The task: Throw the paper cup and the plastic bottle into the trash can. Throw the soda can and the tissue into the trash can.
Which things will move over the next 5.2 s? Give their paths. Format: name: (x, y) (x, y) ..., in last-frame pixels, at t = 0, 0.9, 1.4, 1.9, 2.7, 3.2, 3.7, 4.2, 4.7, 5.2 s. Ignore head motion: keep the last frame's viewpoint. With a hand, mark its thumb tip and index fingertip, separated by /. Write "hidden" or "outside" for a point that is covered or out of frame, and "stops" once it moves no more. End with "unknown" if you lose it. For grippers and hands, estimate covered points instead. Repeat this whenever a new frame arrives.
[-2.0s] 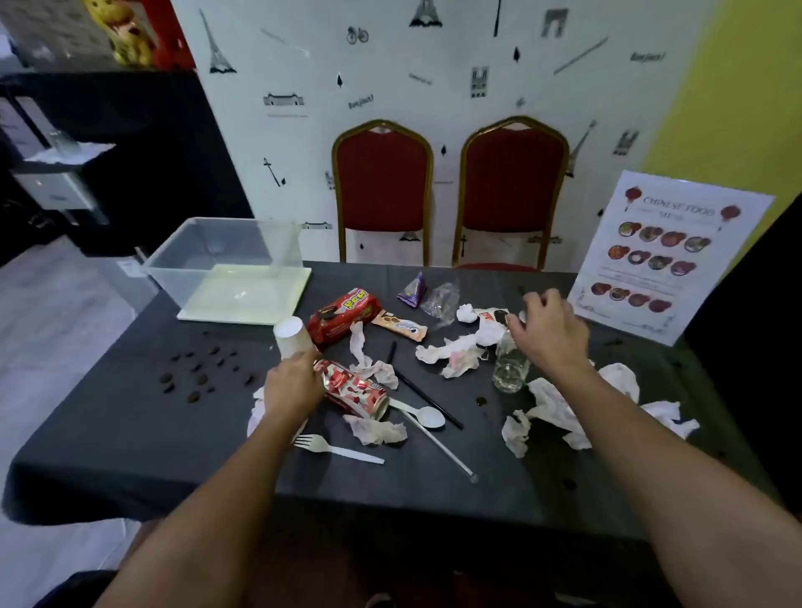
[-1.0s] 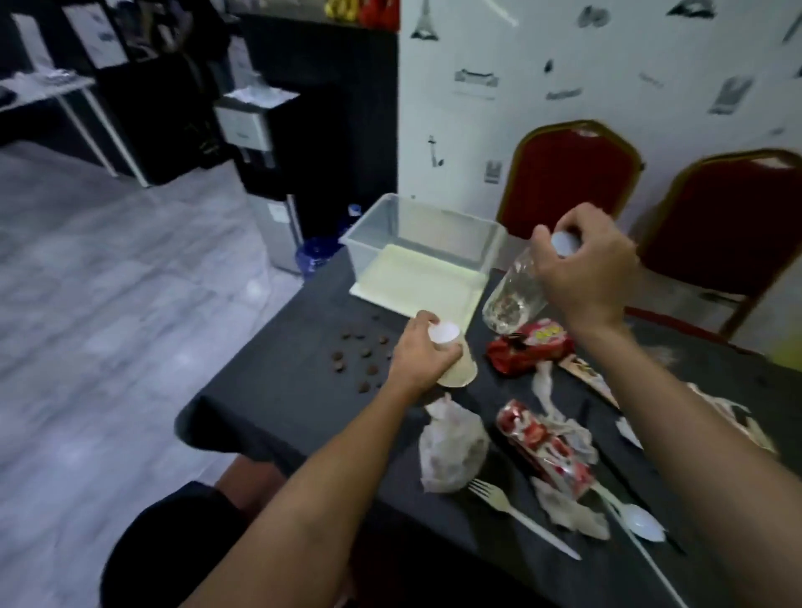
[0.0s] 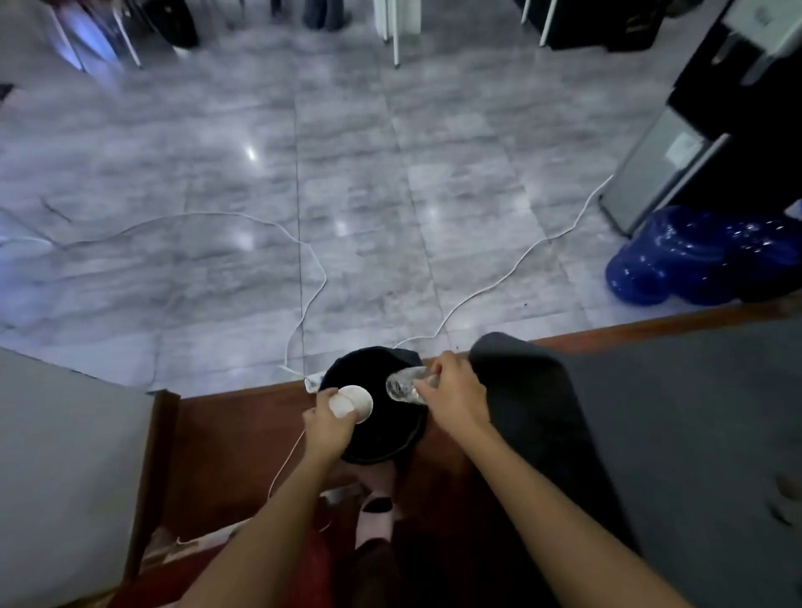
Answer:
clear plastic bottle: (411, 384) (382, 409) stops
left hand: (358, 411)/(337, 391) (366, 396)/(358, 372) (491, 352)/(497, 301) outside outside outside outside outside outside outside
right hand: (418, 377)/(434, 370) (400, 386)/(405, 361) (579, 344)/(600, 284) outside unknown

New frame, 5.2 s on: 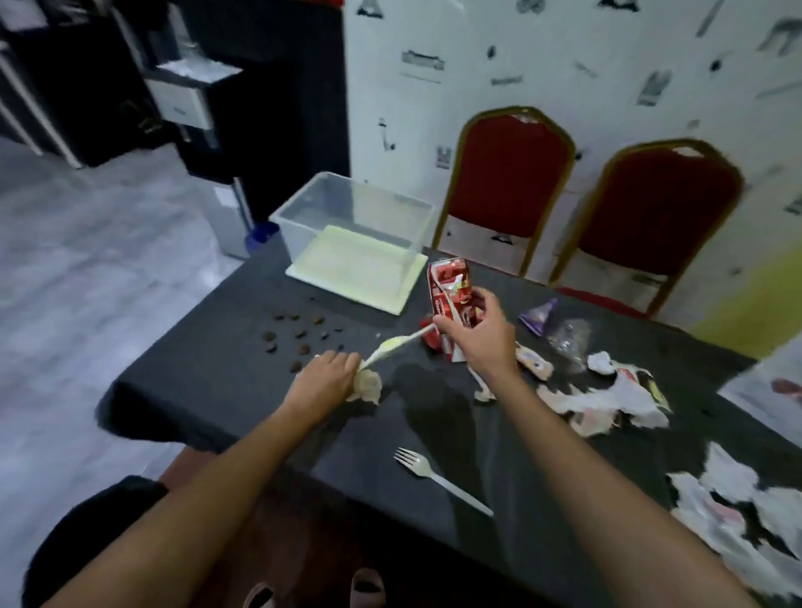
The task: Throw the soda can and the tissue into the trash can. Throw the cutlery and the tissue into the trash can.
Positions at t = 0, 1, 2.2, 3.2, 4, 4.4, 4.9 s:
red Coca-Cola can: (451, 307) (83, 479) hidden hidden hidden hidden hidden
crumpled tissues with white spoon and straw: (366, 382) (27, 569) (113, 562) (113, 562) hidden hidden hidden
white plastic fork: (441, 480) (441, 480) (441, 480) (441, 480) (459, 472) (485, 424) (487, 373)
twisted white tissue wad: (482, 386) (482, 386) (482, 386) (482, 386) (482, 386) (482, 386) (479, 365)
black bendy straw: (531, 430) (531, 430) (531, 430) (531, 430) (519, 420) (590, 392) (599, 387)
bunch of stained white tissues: (604, 402) (604, 402) (604, 402) (604, 402) (604, 402) (604, 402) (583, 408)
left hand: (343, 381)/(340, 383) outside outside (382, 455)/(388, 428) (448, 459)/(437, 459) (475, 414)/(475, 412) (488, 384)/(479, 368)
right hand: (435, 316)/(470, 287) (30, 469)/(24, 497) (9, 516)/(14, 487) (432, 387)/(438, 358) (531, 439)/(538, 435) (594, 419)/(598, 426) (577, 408)/(602, 391)

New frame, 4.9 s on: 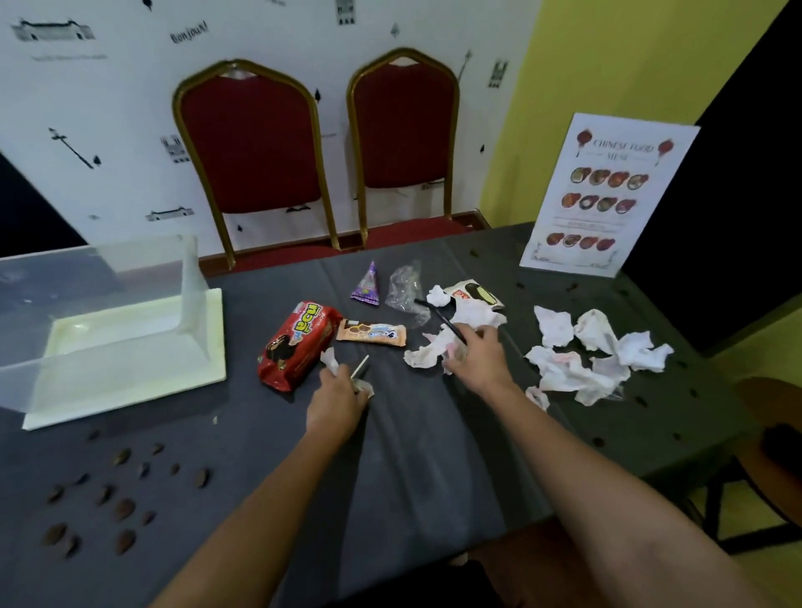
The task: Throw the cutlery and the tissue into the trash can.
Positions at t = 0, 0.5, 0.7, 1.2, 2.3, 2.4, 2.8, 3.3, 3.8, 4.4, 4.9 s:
white plastic fork: (357, 371) (364, 357) (419, 322) (484, 318) (556, 417) (548, 398) (287, 454) outside outside hidden hidden
twisted white tissue wad: (345, 374) (365, 368) (421, 333) (488, 322) (551, 427) (546, 410) (299, 427) outside outside outside hidden
black bendy straw: (451, 327) (442, 334) (520, 304) (607, 330) (646, 270) (640, 258) (386, 299) outside outside hidden hidden
bunch of stained white tissues: (449, 341) (463, 333) (488, 316) (574, 368) (585, 312) (572, 304) (352, 342) outside outside outside outside
left hand: (363, 387)/(347, 376) (363, 371)/(359, 374) (422, 332)/(409, 339) (483, 327)/(480, 306) (547, 422)/(538, 409) (543, 407)/(534, 397) (292, 424)/(305, 434) outside outside outside outside
right hand: (445, 355)/(455, 326) (461, 348)/(458, 345) (514, 317)/(512, 322) (596, 365)/(595, 349) (619, 302)/(620, 315) (598, 298)/(601, 306) (369, 332)/(377, 345) outside outside outside outside

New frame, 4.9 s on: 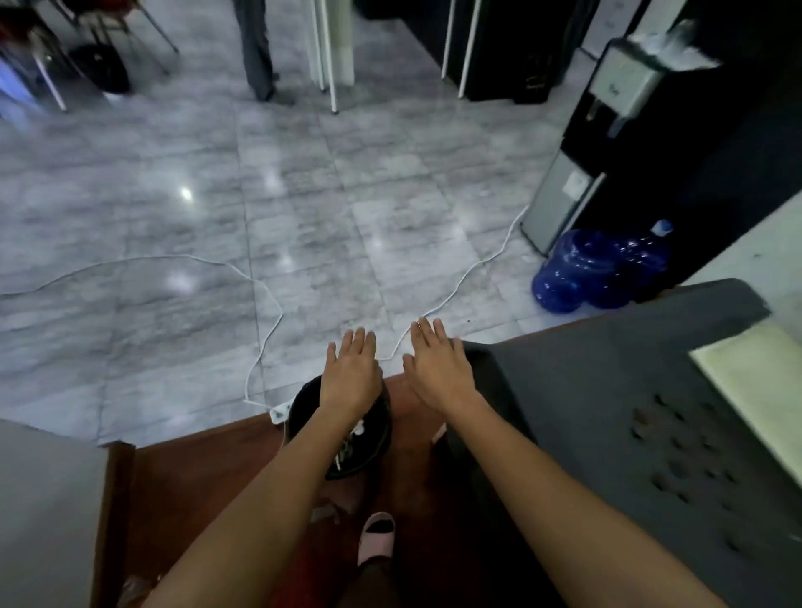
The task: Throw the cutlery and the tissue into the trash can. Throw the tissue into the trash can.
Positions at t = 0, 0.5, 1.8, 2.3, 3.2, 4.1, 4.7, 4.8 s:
left hand: (373, 358)/(368, 325) (760, 544)/(772, 483) outside outside unknown
right hand: (407, 350)/(416, 317) outside outside unknown

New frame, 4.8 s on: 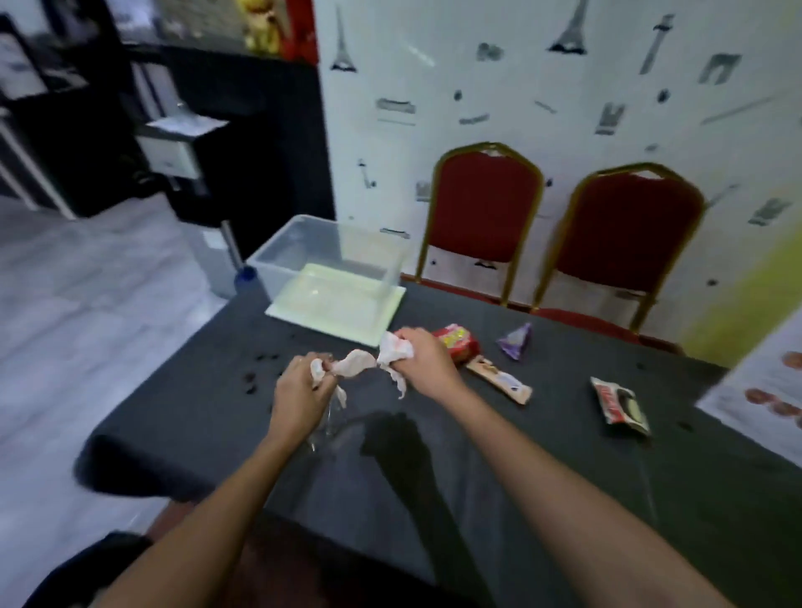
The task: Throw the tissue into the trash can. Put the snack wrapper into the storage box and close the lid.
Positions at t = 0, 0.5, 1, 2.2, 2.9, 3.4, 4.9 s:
clear plastic wrap with tissue scraps: (333, 380) outside outside hidden hidden hidden hidden
crumpled white tissues: (395, 353) (35, 460) (16, 574) hidden hidden hidden hidden
clear plastic storage box: (331, 270) (331, 270) (331, 270) (331, 270) (331, 270) (326, 267) (415, 408)
left hand: (327, 379)/(331, 369) outside outside outside (177, 293)/(165, 259) (271, 265)/(262, 239) (337, 337)/(358, 361)
right hand: (385, 356)/(391, 351) (49, 472)/(56, 461) (27, 577)/(35, 573) outside (232, 268)/(242, 236) (368, 280)/(389, 255) (524, 402)/(509, 410)

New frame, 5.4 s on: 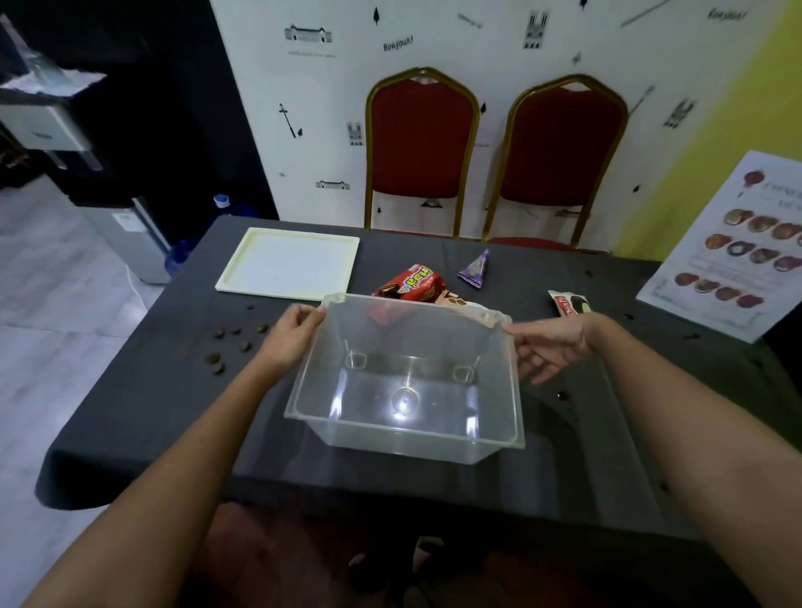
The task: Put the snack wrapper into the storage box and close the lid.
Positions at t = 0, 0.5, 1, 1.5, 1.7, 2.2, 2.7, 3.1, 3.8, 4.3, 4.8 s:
beige snack bar wrapper: (466, 307) (466, 307) (456, 293) (378, 340) (350, 361) (361, 361) (386, 354) stops
red snack pack: (407, 291) (407, 291) (407, 291) (407, 291) (407, 291) (407, 291) (392, 299) (393, 244) (360, 392) (384, 389) (384, 389)
left hand: (323, 305)/(322, 321) (330, 319)/(320, 306) (330, 321)/(315, 320) (325, 302)/(326, 323) (326, 300)/(325, 327) (325, 303)/(326, 334) stops
right hand: (494, 330)/(492, 360) (475, 301)/(477, 306) (458, 300)/(459, 288) (389, 339)/(398, 330) (364, 360)/(361, 350) (381, 377)/(371, 368) (410, 304)/(381, 282) (385, 258)/(382, 226) (379, 413)/(350, 370) (432, 244)/(423, 254) (476, 261)/(484, 261)

